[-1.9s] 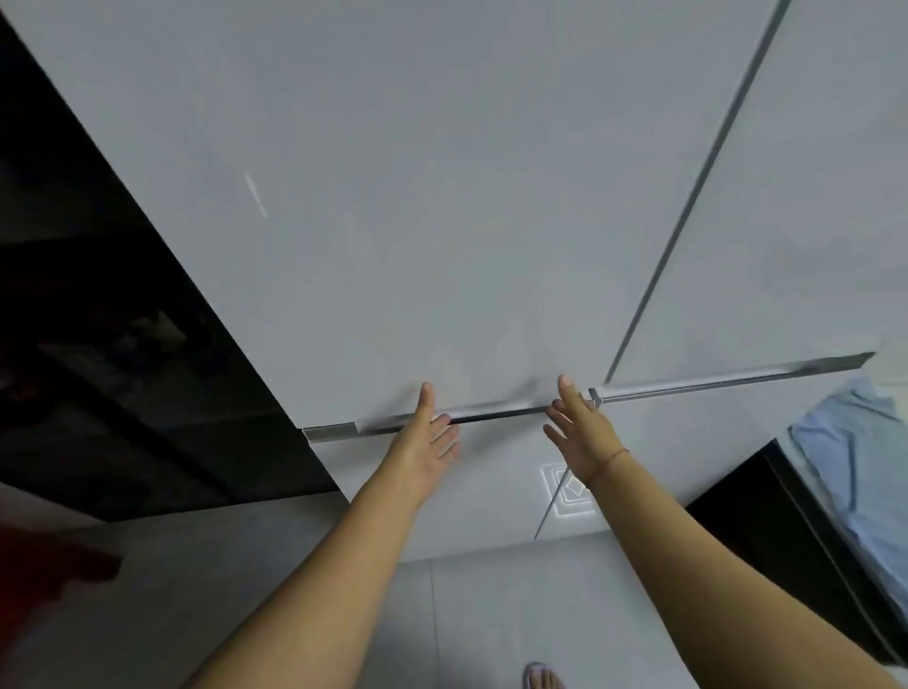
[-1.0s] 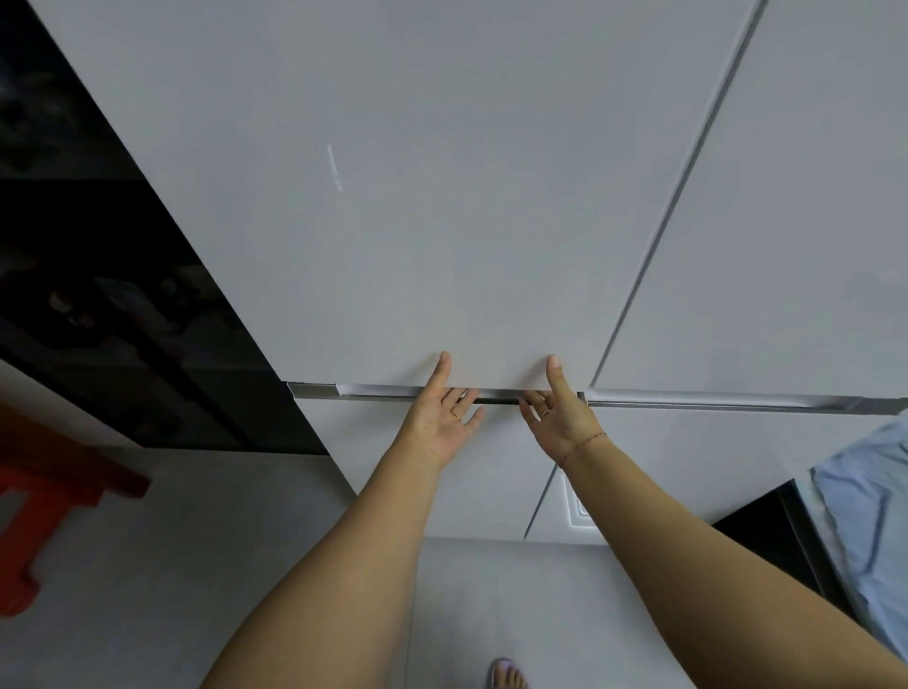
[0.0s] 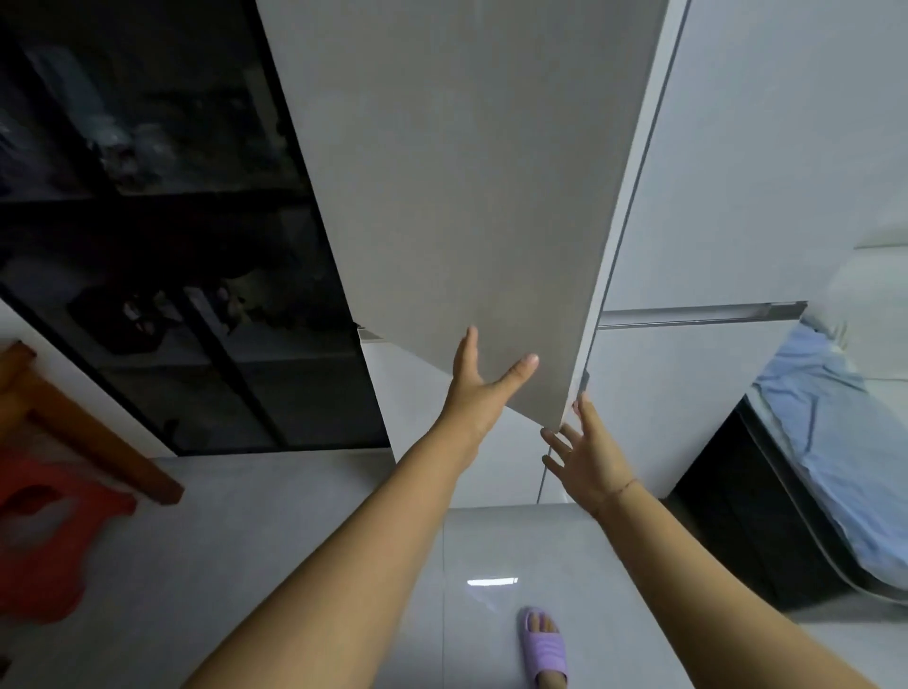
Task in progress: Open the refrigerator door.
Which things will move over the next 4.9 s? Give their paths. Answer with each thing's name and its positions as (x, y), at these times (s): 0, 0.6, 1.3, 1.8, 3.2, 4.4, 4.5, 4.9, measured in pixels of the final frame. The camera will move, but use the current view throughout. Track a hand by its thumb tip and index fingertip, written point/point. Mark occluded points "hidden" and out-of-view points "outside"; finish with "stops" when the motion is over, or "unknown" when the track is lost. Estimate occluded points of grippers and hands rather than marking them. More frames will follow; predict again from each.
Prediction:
white refrigerator door: (468, 199) (415, 232) (187, 242) (151, 209) (352, 276) stops
white refrigerator door: (773, 163) (773, 163) (773, 163) (773, 163) (773, 163) (786, 127) (799, 137) (864, 166)
left hand: (536, 352)/(474, 320) (414, 420)/(382, 377) (183, 452)/(51, 423) (76, 405)/outside (499, 270)/(475, 280) (690, 226)/(644, 218) (711, 241)/(661, 228) (814, 304)/(779, 290)
right hand: (579, 392)/(563, 391) (437, 520)/(443, 514) (266, 582)/(265, 533) (145, 580)/(182, 483) (587, 322)/(599, 334) (674, 303)/(649, 326) (685, 315)/(690, 339) (754, 366)/(797, 351)

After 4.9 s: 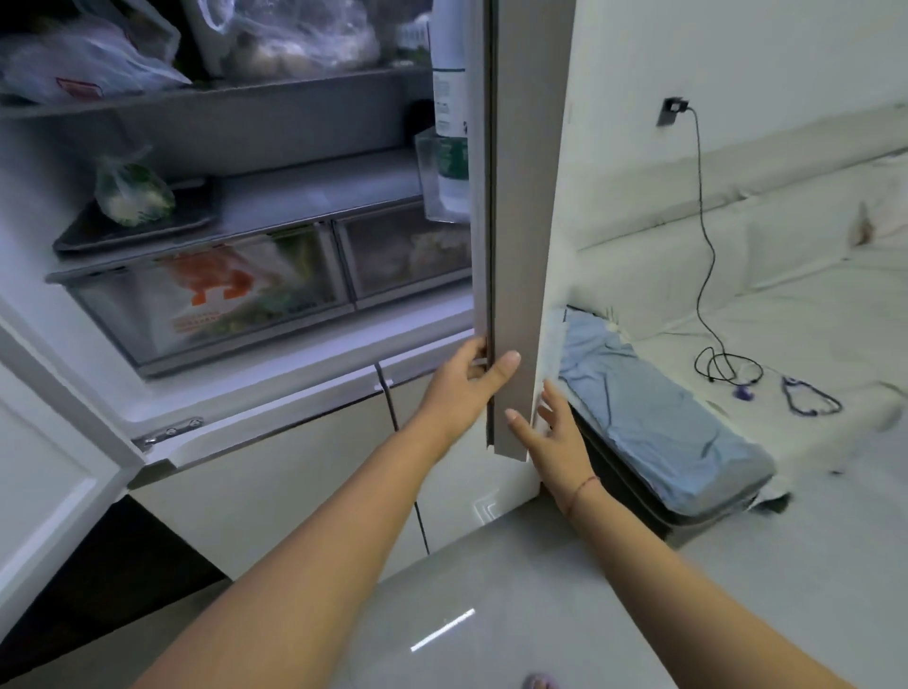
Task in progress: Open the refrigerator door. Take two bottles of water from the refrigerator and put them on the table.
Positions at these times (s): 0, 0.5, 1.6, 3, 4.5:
white refrigerator door: (525, 220) (761, 119) (854, 67) outside outside
green-capped water bottle: hidden (590, 38) (590, 38) (847, 10) outside
green-capped water bottle: (451, 114) (451, 114) (451, 114) outside outside
left hand: (517, 352)/(501, 336) (589, 186)/(537, 131) (831, 168)/(814, 99) outside outside
right hand: (506, 408)/(541, 376) (642, 380)/(678, 354) (855, 300)/(864, 289) (870, 38)/outside outside

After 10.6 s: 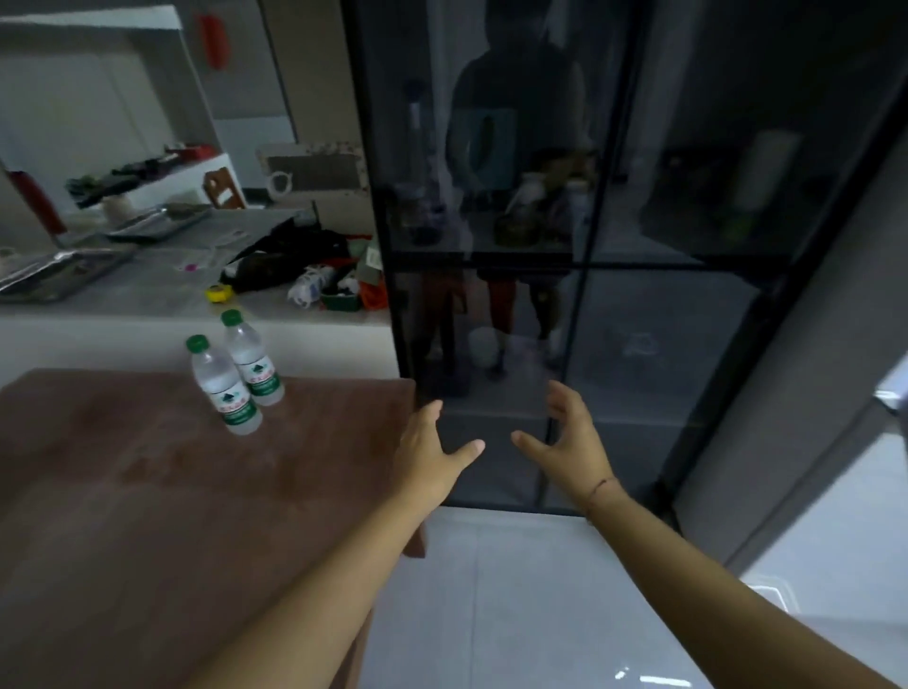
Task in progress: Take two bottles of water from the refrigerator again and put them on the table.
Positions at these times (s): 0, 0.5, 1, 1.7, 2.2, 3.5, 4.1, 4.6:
left hand: (480, 439)/(437, 397) (841, 615)/(748, 512) outside outside outside outside outside outside
right hand: (511, 432)/(548, 379) (905, 670)/outside outside unknown

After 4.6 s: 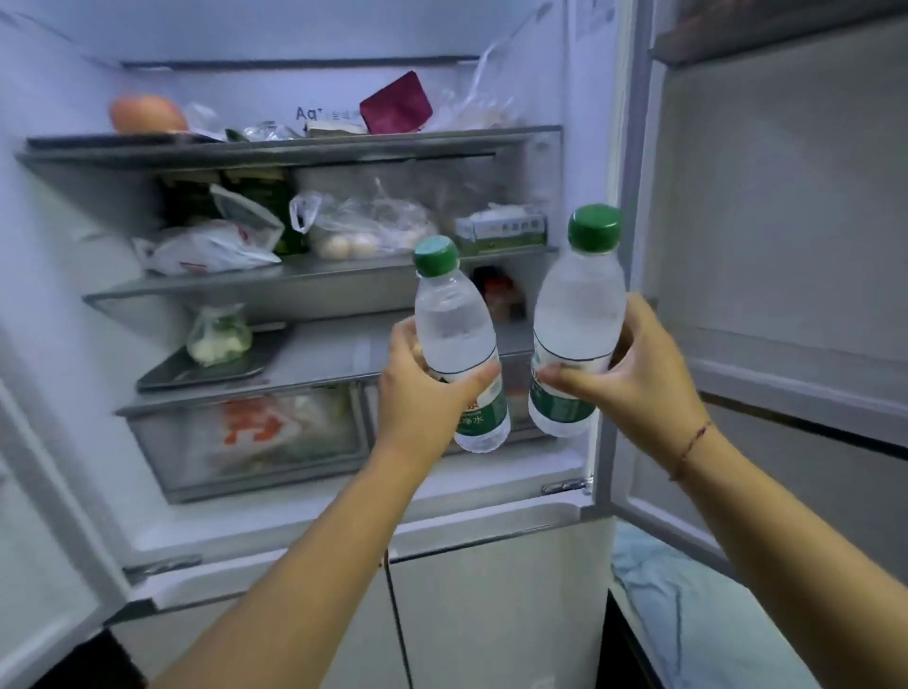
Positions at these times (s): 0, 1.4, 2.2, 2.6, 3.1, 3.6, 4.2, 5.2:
green-capped water bottle: (460, 345) hidden hidden hidden outside outside outside outside
green-capped water bottle: (577, 322) hidden hidden outside outside outside outside outside

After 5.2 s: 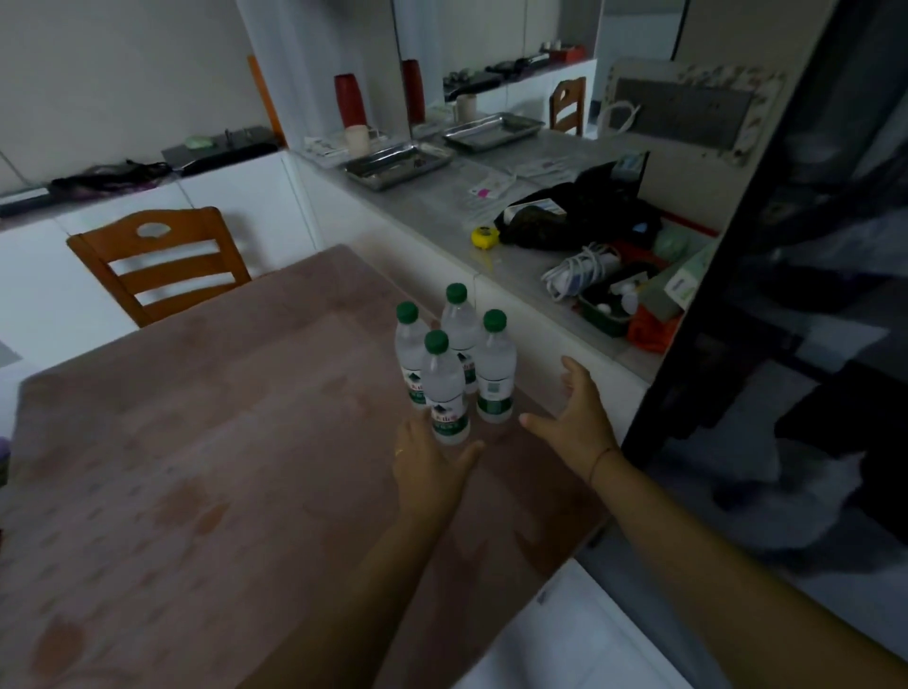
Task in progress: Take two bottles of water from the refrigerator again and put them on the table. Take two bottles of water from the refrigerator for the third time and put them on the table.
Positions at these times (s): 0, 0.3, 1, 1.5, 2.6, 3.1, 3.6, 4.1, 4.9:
left hand: (481, 442)/(428, 410) (513, 497)/(475, 438) outside unknown
right hand: (517, 416)/(562, 359) (553, 481)/(600, 416) outside unknown

